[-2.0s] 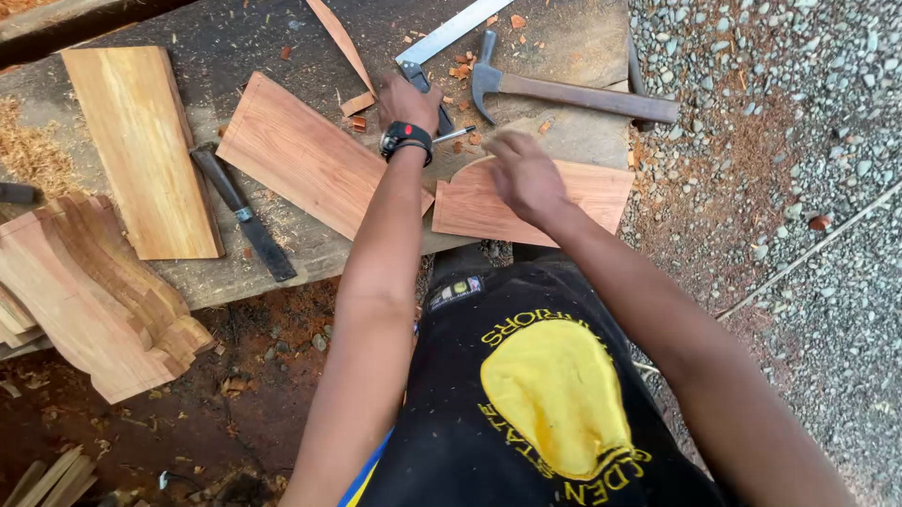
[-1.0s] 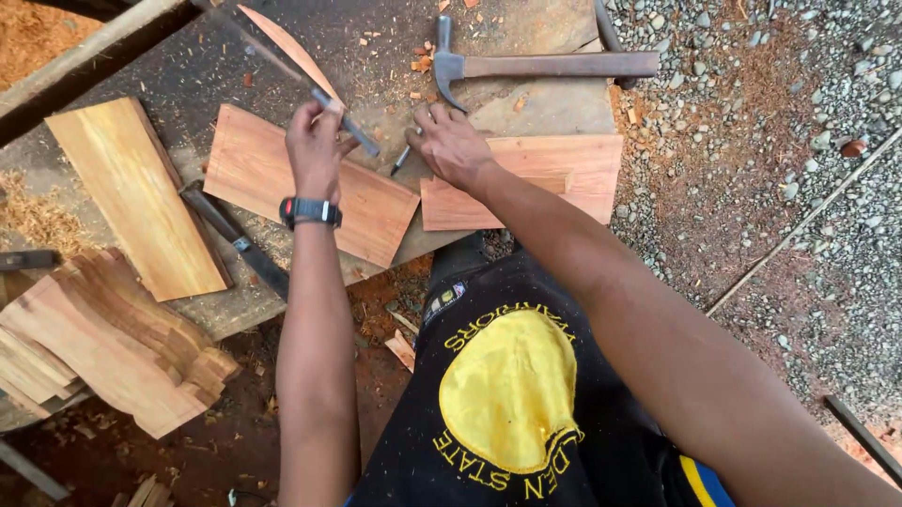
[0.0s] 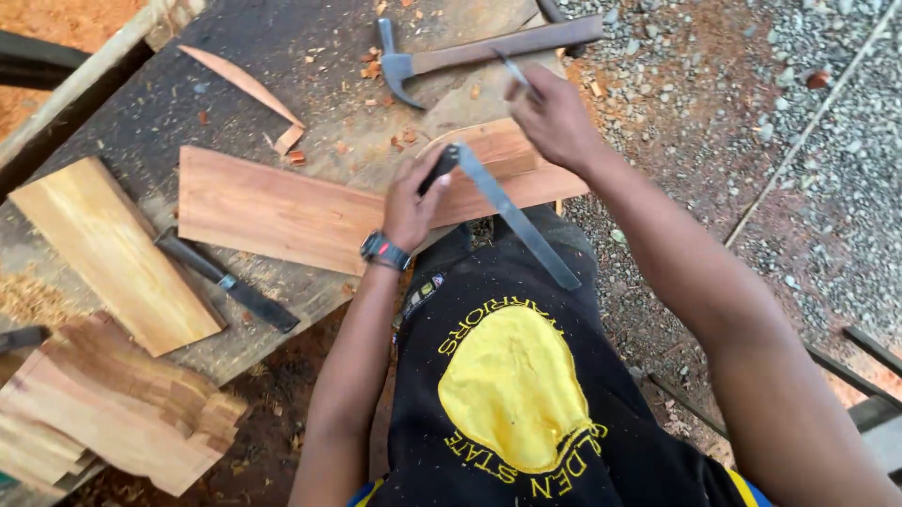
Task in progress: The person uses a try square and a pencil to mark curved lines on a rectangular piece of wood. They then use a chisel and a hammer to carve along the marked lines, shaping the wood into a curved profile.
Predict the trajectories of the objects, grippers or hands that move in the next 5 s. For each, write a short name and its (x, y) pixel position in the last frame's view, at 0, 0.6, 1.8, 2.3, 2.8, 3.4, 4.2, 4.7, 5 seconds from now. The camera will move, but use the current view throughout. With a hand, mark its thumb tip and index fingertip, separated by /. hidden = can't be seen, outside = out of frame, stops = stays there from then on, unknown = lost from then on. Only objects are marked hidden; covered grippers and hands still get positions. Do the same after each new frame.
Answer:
try square with steel blade and black handle: (490, 192) (533, 186) (545, 181) (544, 180) (545, 182) (549, 182) (551, 181) (546, 171) (552, 168)
white pen with black ends: (516, 73) (557, 161) (582, 158) (584, 161) (588, 160) (599, 178) (604, 188) (580, 138) (590, 139)
small curved wedge-shaped wooden template: (510, 162) (517, 160) (529, 160) (527, 165) (528, 168) (533, 169) (536, 170) (529, 163) (532, 159)
left hand: (447, 176)/(444, 142) (500, 173)/(505, 157) (521, 177)/(519, 157) (522, 175)/(520, 153) (524, 175)/(522, 157) (526, 176)/(525, 158) (526, 177)/(526, 158) (523, 175)/(520, 146) (520, 166)/(522, 144)
right hand: (519, 101)/(510, 101) (546, 173)/(540, 149) (560, 168)/(557, 147) (559, 170)/(558, 149) (562, 171)/(559, 150) (608, 189)/(615, 186) (595, 186)/(586, 174) (560, 164)/(563, 143) (572, 159)/(566, 144)

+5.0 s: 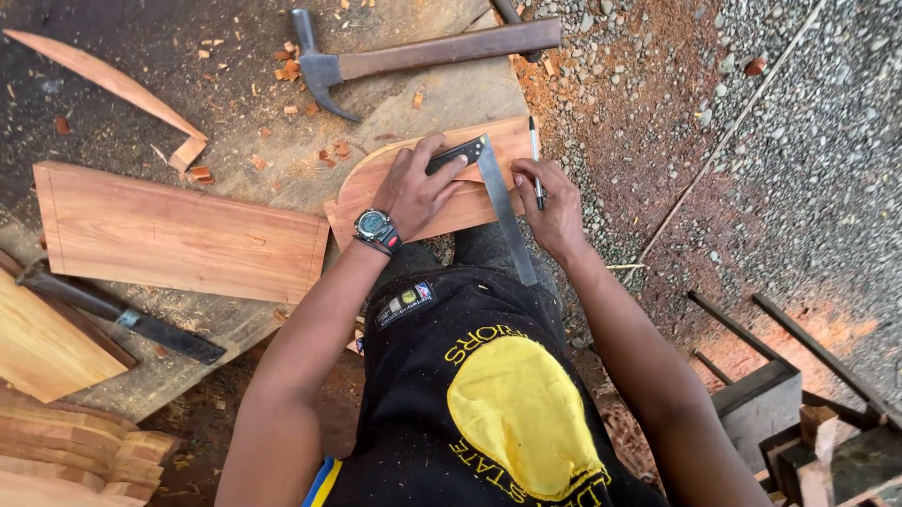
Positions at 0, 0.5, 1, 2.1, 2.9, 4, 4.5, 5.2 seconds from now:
try square with steel blade and black handle: (496, 187) (497, 185) (481, 195) (380, 201) (35, 178) (55, 196) stops
white pen with black ends: (536, 162) (543, 167) (563, 158) (517, 142) (365, 135) (227, 139) stops
small curved wedge-shaped wooden template: (475, 172) (477, 173) (459, 161) (459, 161) (459, 161) (446, 166) (497, 138) (506, 136)
left hand: (462, 183)/(463, 160) (462, 181)/(463, 164) (452, 187)/(449, 150) (315, 220)/(282, 186) (33, 254)/(23, 254) (422, 191)/(423, 173) (474, 141)/(481, 133) (473, 139)/(481, 124)
right hand: (517, 178)/(511, 162) (528, 180)/(523, 166) (545, 175)/(530, 158) (467, 191)/(480, 124) (355, 133)/(359, 144) (482, 191)/(479, 140) (526, 163)/(529, 144) (522, 162)/(539, 143)

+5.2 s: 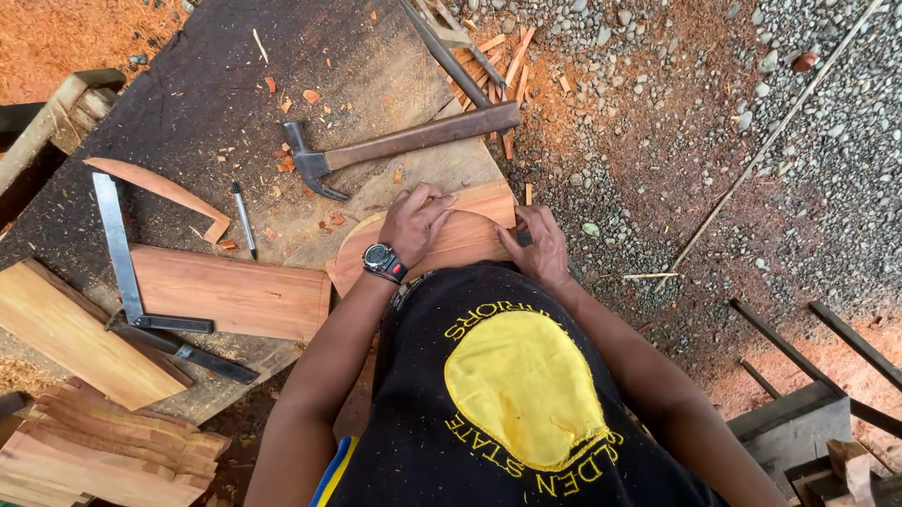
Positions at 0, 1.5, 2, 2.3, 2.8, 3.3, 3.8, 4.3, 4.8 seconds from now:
small curved wedge-shaped wooden template: (486, 201) (490, 193) (490, 192) (491, 191) (493, 190) (493, 187) (492, 190) (494, 204) (504, 245)
right hand: (500, 225)/(516, 209) (501, 221)/(517, 189) (501, 225)/(516, 196) (500, 224)/(515, 196) (502, 225)/(515, 198) (500, 224)/(514, 197) (501, 225)/(514, 198) (520, 223)/(525, 198) (520, 209)/(519, 198)

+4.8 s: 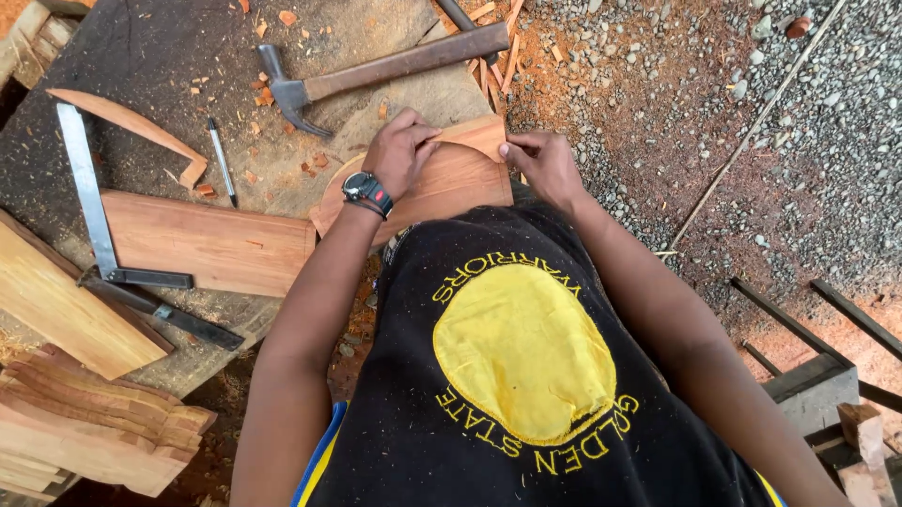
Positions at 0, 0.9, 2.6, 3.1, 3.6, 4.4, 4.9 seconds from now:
white pen with black ends: (223, 162) (223, 162) (223, 162) (223, 162) (220, 121) (496, 199) (463, 173)
small curved wedge-shaped wooden template: (479, 135) (482, 130) (490, 130) (496, 127) (496, 122) (494, 140) (492, 140)
left hand: (437, 143)/(441, 132) (427, 129)/(430, 127) (473, 127)/(469, 121) (478, 130)/(473, 124) (479, 128)/(476, 126) (464, 135)/(464, 138) (464, 137)/(463, 140)
right hand: (505, 147)/(504, 136) (506, 142)/(506, 146) (266, 154)/(282, 145) (213, 131)/(262, 142) (213, 118)/(234, 120) (491, 197)/(494, 192) (459, 181)/(456, 169)

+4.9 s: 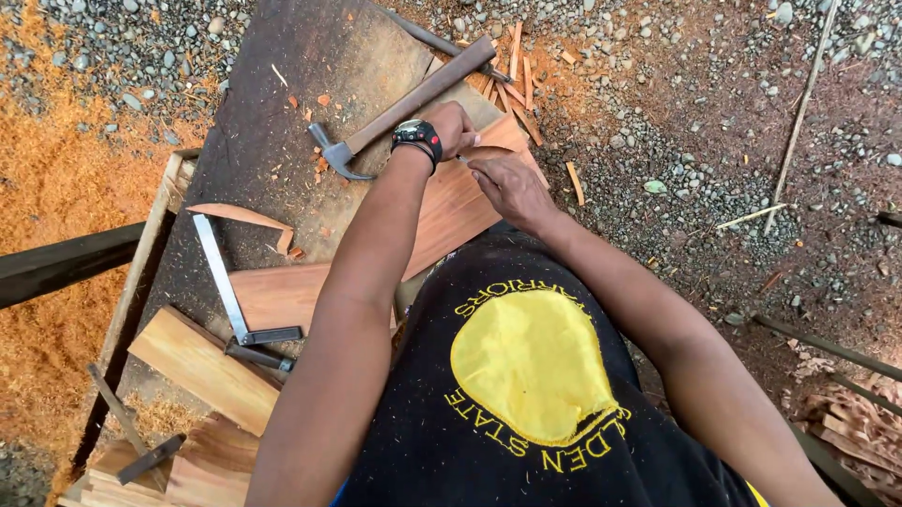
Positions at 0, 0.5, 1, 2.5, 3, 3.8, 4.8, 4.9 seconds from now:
white pen with black ends: (472, 163) (469, 161) hidden (561, 164) (504, 158) (624, 246) (516, 179) (454, 189)
small curved wedge-shaped wooden template: (500, 135) (500, 135) (499, 134) (502, 137) (497, 133) (443, 102) (265, 165) (265, 165)
left hand: (474, 141)/(476, 145) (472, 141)/(475, 145) (470, 141)/(471, 147) (473, 142)/(476, 142) (478, 140)/(471, 146) (428, 130)/(426, 131) (379, 184)/(379, 174) (434, 192)/(440, 185)
right hand: (472, 172)/(466, 164) (473, 170)/(464, 160) (490, 174)/(481, 161) (563, 169)/(556, 163) (489, 172)/(493, 154) (613, 220)/(622, 228) (515, 197)/(512, 196) (468, 207)/(468, 204)

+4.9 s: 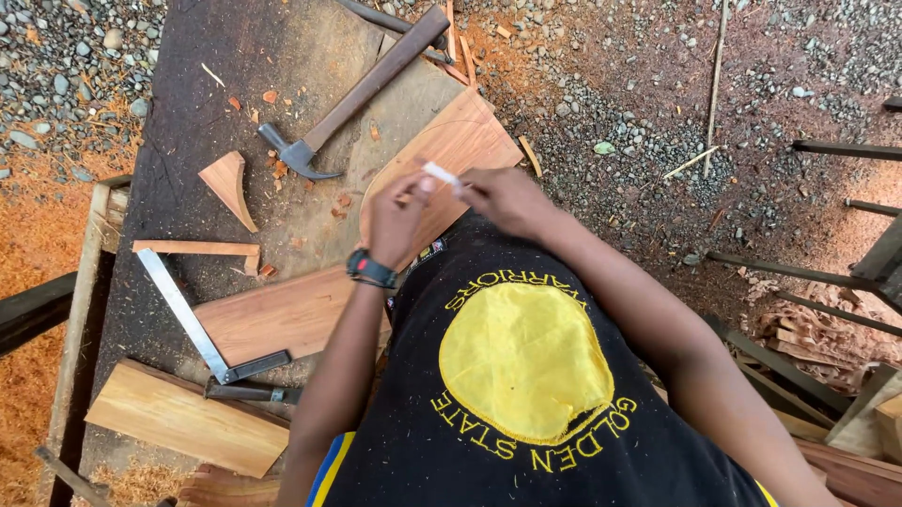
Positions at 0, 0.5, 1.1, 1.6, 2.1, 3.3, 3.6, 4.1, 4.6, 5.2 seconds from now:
try square with steel blade and black handle: (194, 331) (194, 331) (194, 331) (194, 331) (205, 332) (445, 149) (478, 150) stops
white pen with black ends: (443, 175) (280, 216) (285, 224) (451, 118) (591, 30) (554, 72) (551, 98) (551, 92) stops
left hand: (421, 182)/(426, 174) (273, 198)/(291, 211) (273, 206)/(290, 221) (457, 121)/(450, 124) (269, 327)/(281, 360) (517, 161)/(497, 157) (553, 132)/(530, 136) (498, 134)/(446, 152) (498, 132)/(444, 156) (500, 132)/(463, 148)
right hand: (461, 191)/(459, 189) (495, 196)/(492, 190) (522, 158)/(515, 155) (466, 143)/(463, 146) (570, 32)/(553, 38) (525, 93)/(521, 100) (529, 111)/(526, 107) stops

